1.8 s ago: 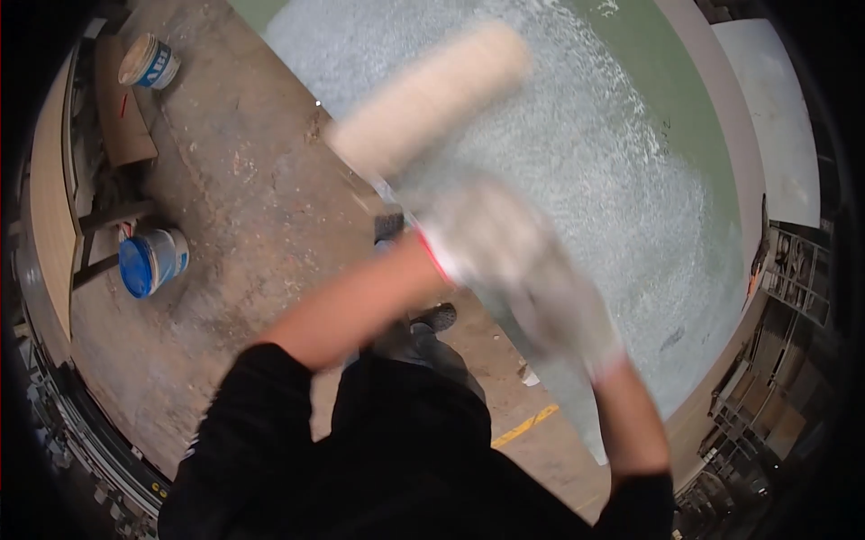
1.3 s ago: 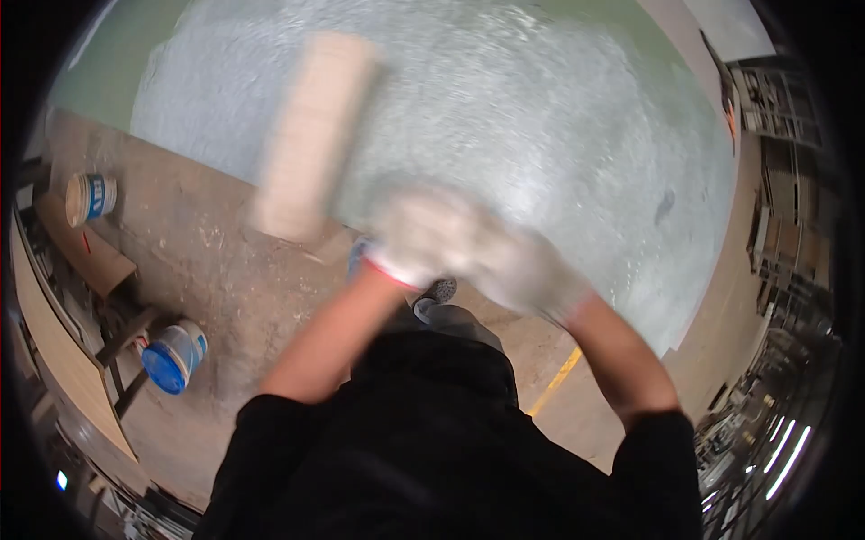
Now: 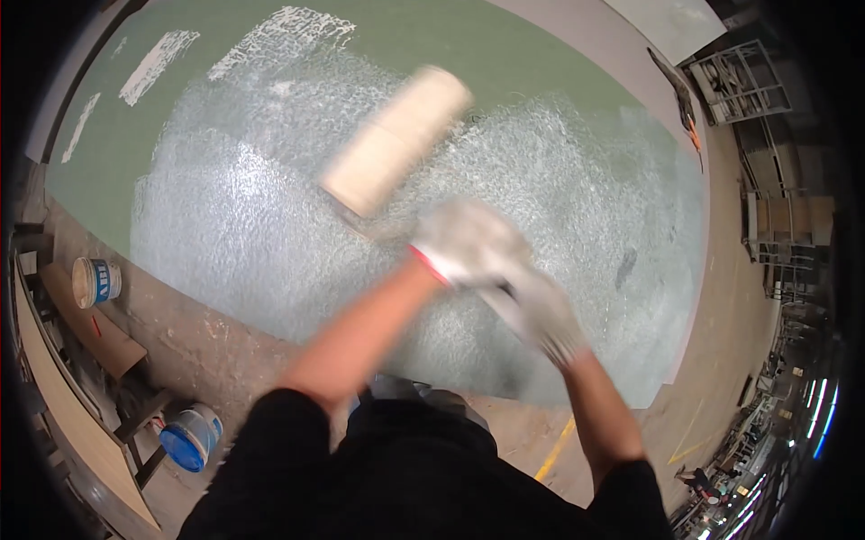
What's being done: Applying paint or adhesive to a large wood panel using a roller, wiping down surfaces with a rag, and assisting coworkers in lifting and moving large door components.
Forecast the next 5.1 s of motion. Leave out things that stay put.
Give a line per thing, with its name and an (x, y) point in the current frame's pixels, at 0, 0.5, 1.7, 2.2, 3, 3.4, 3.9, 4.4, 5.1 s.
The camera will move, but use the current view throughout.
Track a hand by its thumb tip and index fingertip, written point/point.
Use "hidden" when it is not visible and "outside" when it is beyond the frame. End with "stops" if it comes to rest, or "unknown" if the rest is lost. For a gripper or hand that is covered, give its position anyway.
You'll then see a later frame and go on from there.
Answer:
paint roller with cream sleeve: (395, 143) (389, 90) (273, 10) (515, 221) (248, 101) (327, 124) (319, 107) (529, 284) (528, 227)
left hand: (521, 265)/(495, 254) (500, 187)/(486, 177) (362, 27)/(362, 35) (623, 308)/(606, 310) (360, 147)/(356, 144) (452, 198)/(438, 195) (413, 189)/(401, 187) (570, 408)/(553, 393) (595, 350)/(575, 343)
right hand: (484, 289)/(485, 275) (461, 201)/(468, 200) (325, 60)/(346, 59) (594, 338)/(600, 340) (325, 176)/(329, 158) (416, 230)/(419, 213) (395, 228)/(398, 221) (525, 418)/(529, 413) (553, 373)/(554, 367)

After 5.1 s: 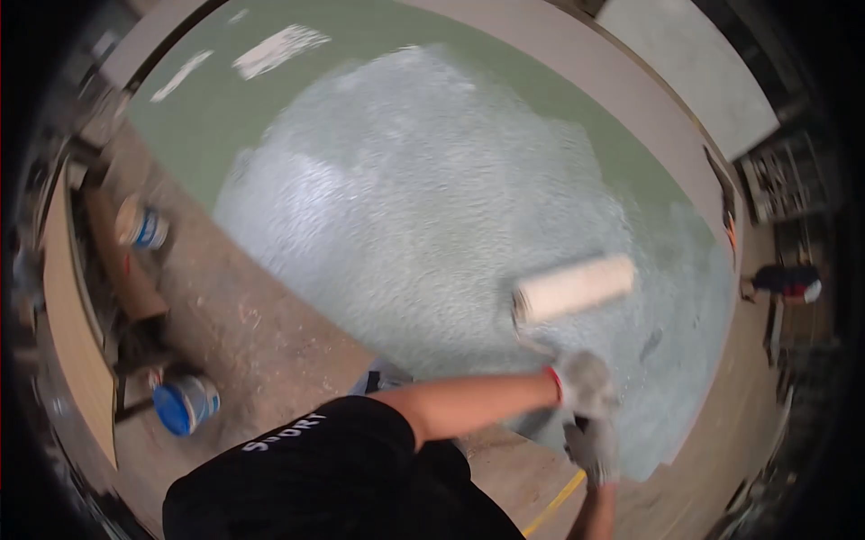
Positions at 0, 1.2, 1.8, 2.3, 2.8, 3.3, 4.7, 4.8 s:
paint roller with cream sleeve: (573, 289) (207, 47) (294, 99) (222, 35) (274, 179) (184, 65) (245, 96) (248, 91)
left hand: (610, 400)/(593, 393) (247, 48)/(251, 55) (307, 98)/(314, 122) (251, 51)/(255, 58) (242, 223)/(256, 240) (216, 76)/(221, 82) (216, 135)/(226, 150) (224, 127)/(232, 142)
right hand: (570, 416)/(572, 411) (232, 70)/(243, 69) (282, 138)/(299, 139) (224, 71)/(239, 66) (225, 260)/(241, 260) (198, 102)/(213, 98) (195, 149)/(209, 158) (201, 142)/(214, 151)

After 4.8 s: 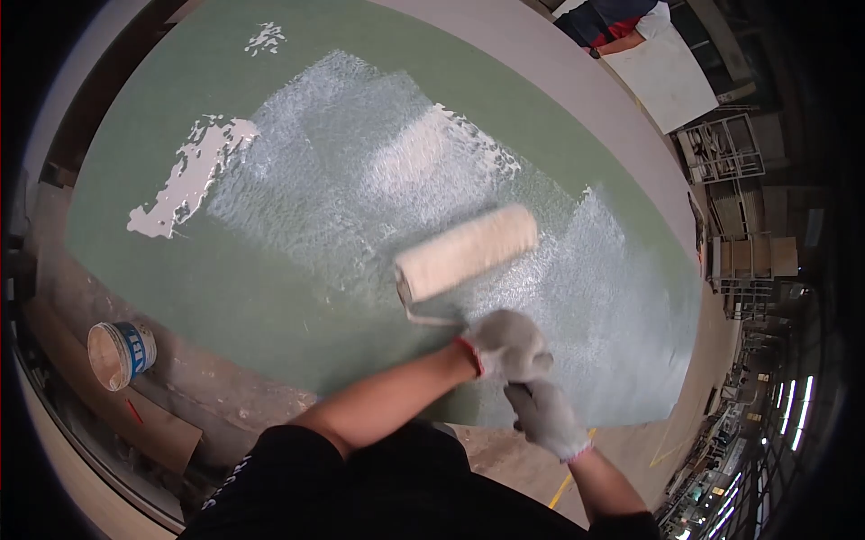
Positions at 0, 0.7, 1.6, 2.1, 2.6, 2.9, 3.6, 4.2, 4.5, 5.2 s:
paint roller with cream sleeve: (465, 254) (469, 228) (301, 194) (458, 286) (130, 180) (114, 181) (173, 71) (176, 167) (164, 252) (219, 88)
left hand: (541, 356)/(522, 355) (534, 340)/(516, 334) (416, 260)/(403, 254) (567, 347)/(550, 350) (218, 174)/(222, 179) (199, 187)/(202, 190) (216, 120)/(216, 125) (182, 300)/(179, 289) (173, 381)/(168, 365) (205, 193)/(207, 188)
right hand: (505, 376)/(506, 374) (507, 363)/(508, 360) (393, 302)/(396, 281) (548, 381)/(554, 375) (194, 227)/(211, 213) (176, 233)/(197, 220) (182, 151)/(205, 151) (149, 319)/(171, 309) (133, 392)/(152, 373) (152, 196)/(172, 200)

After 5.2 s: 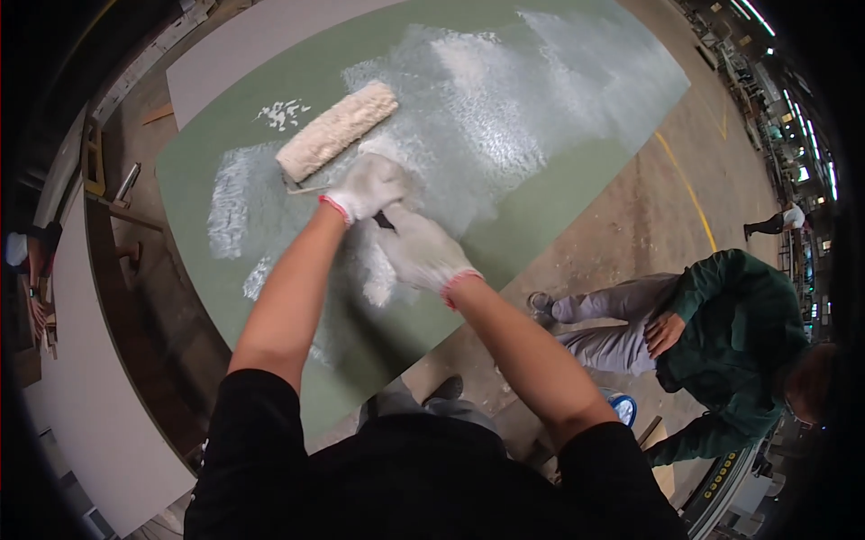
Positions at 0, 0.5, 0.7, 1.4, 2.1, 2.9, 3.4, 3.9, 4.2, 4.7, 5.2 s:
paint roller with cream sleeve: (337, 131) (416, 242) (335, 134) (428, 228) (469, 244) (508, 213) (471, 224) (302, 157) (449, 226) (283, 121) (448, 206)
left hand: (408, 196)/(395, 202) (512, 324)/(494, 323) (413, 196)/(407, 197) (509, 315)/(491, 315) (514, 311)/(501, 313) (499, 279)/(493, 268) (556, 322)/(557, 294) (421, 201)/(414, 204) (586, 308)/(572, 301) (386, 150)/(385, 154) (600, 240)/(580, 248)
right hand: (385, 235)/(393, 228) (486, 363)/(483, 353) (388, 228)/(389, 223) (493, 370)/(497, 332) (505, 362)/(511, 330) (523, 322)/(517, 314) (552, 341)/(543, 339) (404, 222)/(406, 234) (564, 330)/(554, 319) (362, 176)/(372, 184) (585, 273)/(572, 271)

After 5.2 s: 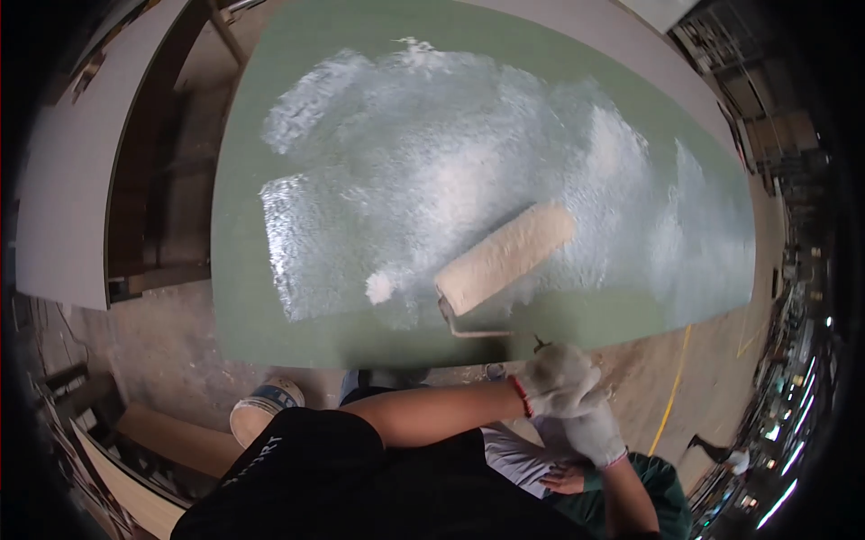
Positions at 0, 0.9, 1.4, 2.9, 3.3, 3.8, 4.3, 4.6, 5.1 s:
paint roller with cream sleeve: (504, 258) (500, 258) (330, 68) (382, 300) (445, 265) (381, 112) (385, 115) (307, 81) (554, 238)
left hand: (599, 391)/(578, 381) (629, 379)/(622, 361) (214, 263)/(216, 252) (339, 414)/(370, 410) (484, 411)/(505, 398) (483, 239)/(493, 220) (483, 215)/(484, 204) (412, 168)/(423, 142) (612, 335)/(617, 325)
right hand: (564, 403)/(556, 393) (592, 379)/(585, 361) (383, 176)/(382, 131) (374, 445)/(392, 430) (478, 422)/(486, 420) (483, 233)/(485, 238) (489, 214)/(490, 214) (409, 157)/(413, 164) (617, 343)/(620, 346)

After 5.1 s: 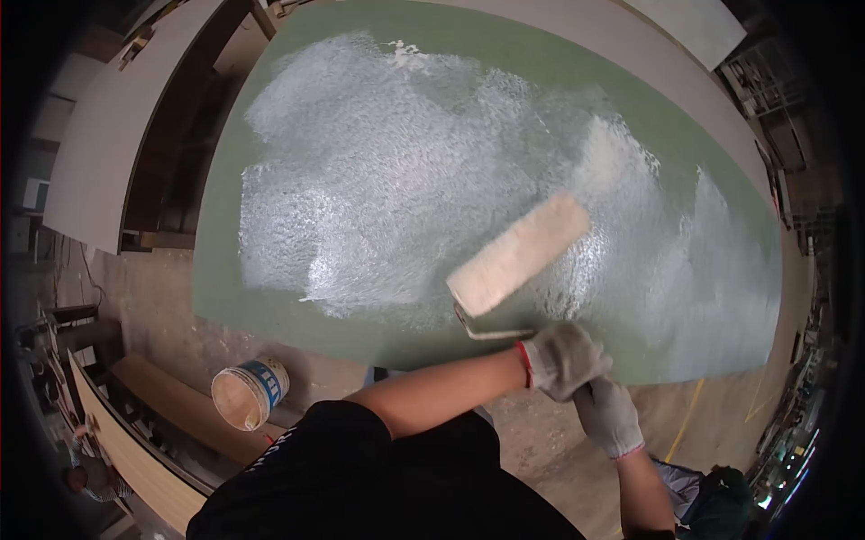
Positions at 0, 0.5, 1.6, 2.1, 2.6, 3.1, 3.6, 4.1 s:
paint roller with cream sleeve: (518, 255) (409, 70) (581, 95) (673, 258) (646, 115) (677, 224) (685, 213) (701, 153)
left hand: (571, 373)/(580, 363) (497, 159)/(502, 137) (618, 196)/(628, 179) (684, 350)/(691, 342) (655, 202)/(665, 188) (688, 311)/(690, 311) (687, 305)/(690, 305) (698, 225)/(706, 222)
right hand: (574, 383)/(579, 387) (490, 147)/(492, 157) (634, 189)/(628, 202) (696, 346)/(689, 353) (660, 190)/(653, 197) (692, 316)/(687, 320) (691, 307)/(687, 312) (701, 221)/(694, 230)

